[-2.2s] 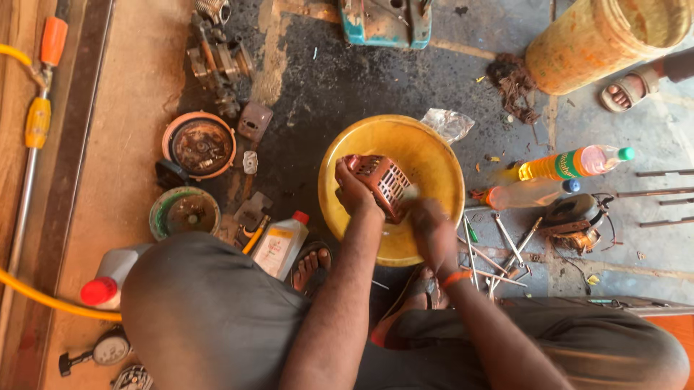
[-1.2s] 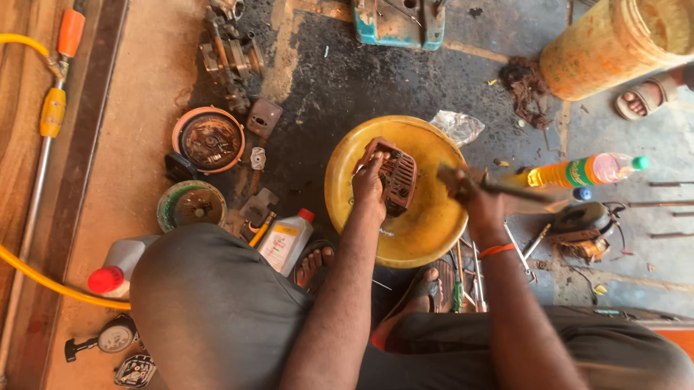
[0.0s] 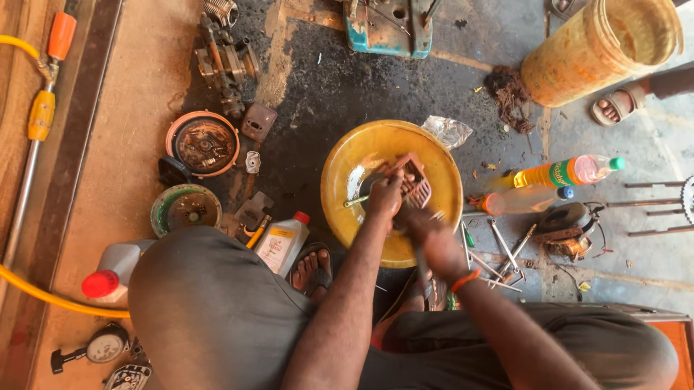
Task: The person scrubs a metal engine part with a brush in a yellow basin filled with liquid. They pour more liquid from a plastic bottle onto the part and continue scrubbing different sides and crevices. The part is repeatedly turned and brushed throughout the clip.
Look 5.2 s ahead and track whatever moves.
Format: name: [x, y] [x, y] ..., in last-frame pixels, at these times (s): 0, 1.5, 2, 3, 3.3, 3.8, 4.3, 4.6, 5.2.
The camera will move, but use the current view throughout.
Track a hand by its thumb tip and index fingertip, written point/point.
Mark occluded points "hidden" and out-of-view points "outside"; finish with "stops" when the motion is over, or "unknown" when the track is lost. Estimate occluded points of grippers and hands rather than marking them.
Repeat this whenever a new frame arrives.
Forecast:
reddish-brown slotted engine cover: [411, 182] [416, 171] [410, 175] [396, 176] [388, 181] [388, 165] [425, 163] [429, 171] [424, 175]
dark-handled cleaning brush: [418, 222] [430, 219] [415, 217] [417, 210] [450, 195] [429, 210] [431, 227] [430, 225] [425, 234]
left hand: [401, 172]/[409, 176] [404, 158]/[419, 158] [394, 161]/[404, 161] [379, 165]/[388, 168] [379, 165]/[380, 164] [386, 170]/[385, 164] [412, 173]/[416, 174] [418, 175]/[426, 179] [419, 173]/[424, 178]
right hand: [422, 224]/[414, 207] [422, 209]/[419, 204] [415, 218]/[406, 206] [418, 216]/[411, 207] [431, 189]/[432, 188] [409, 203]/[403, 203] [415, 211]/[411, 200] [418, 218]/[412, 204] [418, 220]/[414, 208]

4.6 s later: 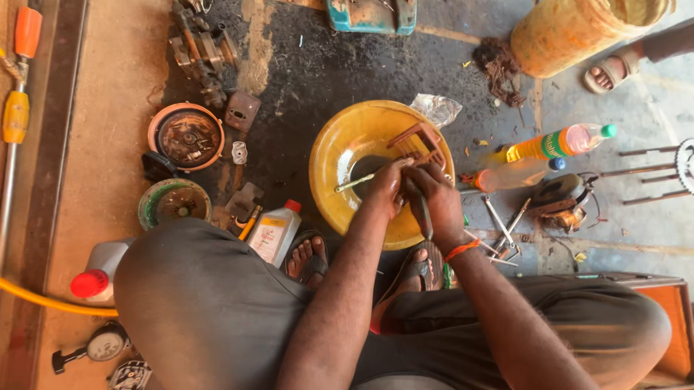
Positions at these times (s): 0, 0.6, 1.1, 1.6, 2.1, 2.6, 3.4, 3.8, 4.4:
reddish-brown slotted engine cover: [419, 148] [414, 153] [411, 155] [412, 149] [413, 156] [411, 159] [420, 164] [410, 164] [410, 161]
dark-handled cleaning brush: [420, 203] [416, 212] [425, 189] [422, 183] [421, 205] [427, 182] [416, 202] [421, 209] [439, 175]
left hand: [408, 154]/[416, 157] [409, 152]/[414, 157] [405, 156]/[414, 162] [404, 155]/[411, 161] [409, 157]/[413, 168] [408, 161]/[403, 167] [404, 158]/[411, 173] [408, 160]/[407, 173] [406, 159]/[398, 167]
right hand: [407, 197]/[400, 182] [407, 199]/[403, 186] [413, 194]/[406, 185] [421, 188]/[415, 183] [425, 189]/[421, 181] [418, 188]/[411, 180] [411, 198]/[406, 187] [422, 192]/[419, 184] [424, 182]/[420, 178]

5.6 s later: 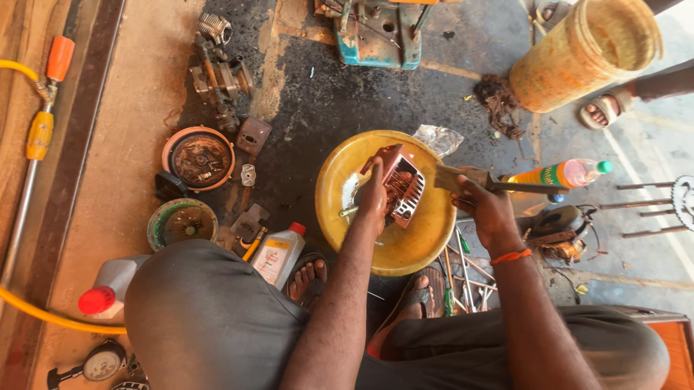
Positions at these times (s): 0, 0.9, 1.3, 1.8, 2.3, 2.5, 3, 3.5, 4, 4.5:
reddish-brown slotted engine cover: [400, 186] [415, 228] [408, 205] [403, 184] [397, 176] [415, 215] [401, 182] [417, 214] [406, 192] [396, 194]
dark-handled cleaning brush: [493, 184] [439, 230] [428, 219] [451, 196] [422, 198] [437, 204] [424, 203] [436, 200] [432, 205] [422, 209]
left hand: [374, 159]/[391, 171] [409, 183]/[426, 194] [401, 177]/[413, 189] [392, 173]/[402, 170] [405, 178]/[406, 170] [401, 181]/[408, 178] [397, 173]/[406, 177] [401, 174]/[398, 182] [406, 180]/[407, 176] [391, 177]/[395, 173]
right hand: [460, 182]/[459, 177] [419, 229]/[414, 211] [419, 212]/[416, 201] [421, 193]/[420, 190] [418, 196]/[414, 188] [414, 197]/[413, 187] [413, 196]/[412, 187] [418, 198]/[416, 188] [420, 205]/[413, 194] [421, 208]/[416, 201]

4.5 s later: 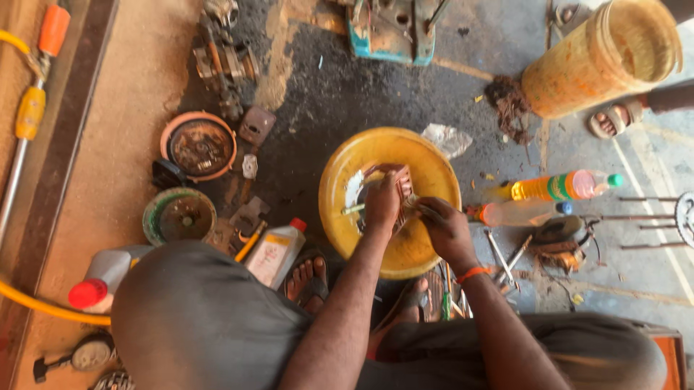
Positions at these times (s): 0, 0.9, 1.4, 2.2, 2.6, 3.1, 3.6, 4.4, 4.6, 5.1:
reddish-brown slotted engine cover: [400, 193] [393, 181] [415, 174] [408, 179] [400, 187] [395, 181] [405, 199] [396, 206] [397, 197] [396, 198]
dark-handled cleaning brush: [427, 210] [471, 199] [438, 216] [422, 220] [416, 210] [399, 221] [442, 201] [461, 207] [465, 207] [454, 221]
left hand: [397, 175]/[401, 172] [375, 153]/[394, 153] [411, 160]/[428, 155] [405, 169]/[420, 159] [388, 169]/[402, 169] [400, 187]/[406, 180] [393, 164]/[421, 171] [399, 173]/[402, 182] [381, 162]/[393, 175] [365, 164]/[378, 172]
right hand: [426, 209]/[422, 202] [446, 197]/[439, 194] [423, 222]/[419, 209] [416, 211]/[412, 201] [410, 209]/[405, 195] [399, 219]/[397, 217] [422, 195]/[423, 186] [436, 202]/[438, 194] [449, 197]/[444, 191] [429, 199]/[412, 196]

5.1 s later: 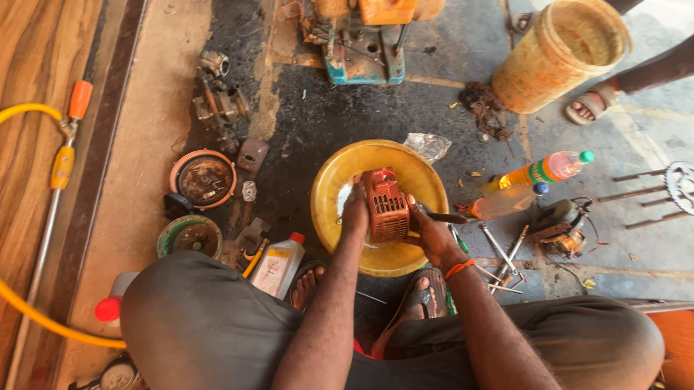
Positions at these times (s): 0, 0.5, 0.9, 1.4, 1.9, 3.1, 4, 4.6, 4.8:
reddish-brown slotted engine cover: [386, 206] [378, 208] [368, 209] [391, 228] [382, 209] [384, 193] [377, 202] stops
dark-handled cleaning brush: [440, 218] [425, 210] [403, 230] [413, 217] [421, 200] [403, 237] [411, 222] [460, 207] [444, 215]
left hand: [351, 178]/[367, 185] [369, 186]/[362, 186] [359, 192]/[347, 193] [371, 189]/[383, 191] [369, 180]/[377, 169] [377, 185]/[364, 176] [370, 189]/[359, 181] [363, 181]/[361, 176] [359, 181]/[360, 177]
right hand: [413, 200]/[400, 201] [407, 198]/[400, 202] [385, 224]/[381, 220] [398, 215]/[392, 199] [411, 206]/[408, 189] [410, 214]/[405, 196] [397, 223]/[392, 209] [433, 201]/[428, 195] [421, 207]/[417, 200]

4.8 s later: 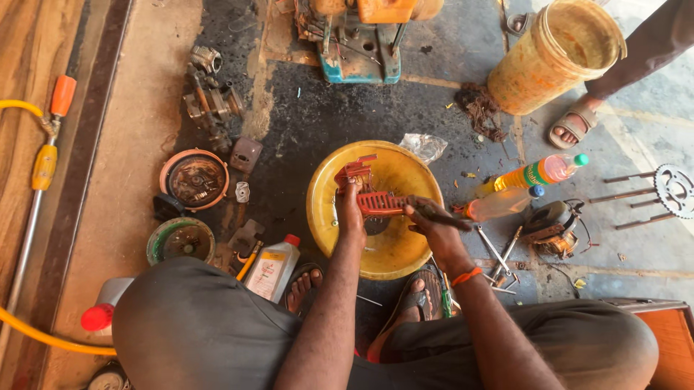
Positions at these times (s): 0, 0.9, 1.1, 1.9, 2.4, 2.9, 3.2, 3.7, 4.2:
reddish-brown slotted engine cover: [374, 198] [371, 212] [366, 205] [389, 223] [395, 224] [396, 224] [398, 221] [393, 219] [386, 221]
dark-handled cleaning brush: [438, 217] [407, 222] [384, 233] [400, 218] [401, 207] [404, 205] [414, 202] [410, 203] [424, 201]
left hand: [353, 182]/[355, 177] [358, 196]/[366, 198] [343, 181]/[358, 187] [362, 192]/[382, 194] [371, 189]/[393, 197] [369, 187]/[392, 196] [375, 188]/[395, 198] [364, 186]/[387, 195] [356, 188]/[377, 192]
right hand: [416, 209]/[411, 202] [389, 218]/[393, 218] [375, 225]/[374, 225] [387, 213]/[381, 199] [398, 213]/[389, 200] [400, 214]/[391, 199] [398, 213]/[393, 199] [394, 212]/[386, 197] [413, 209]/[405, 195]

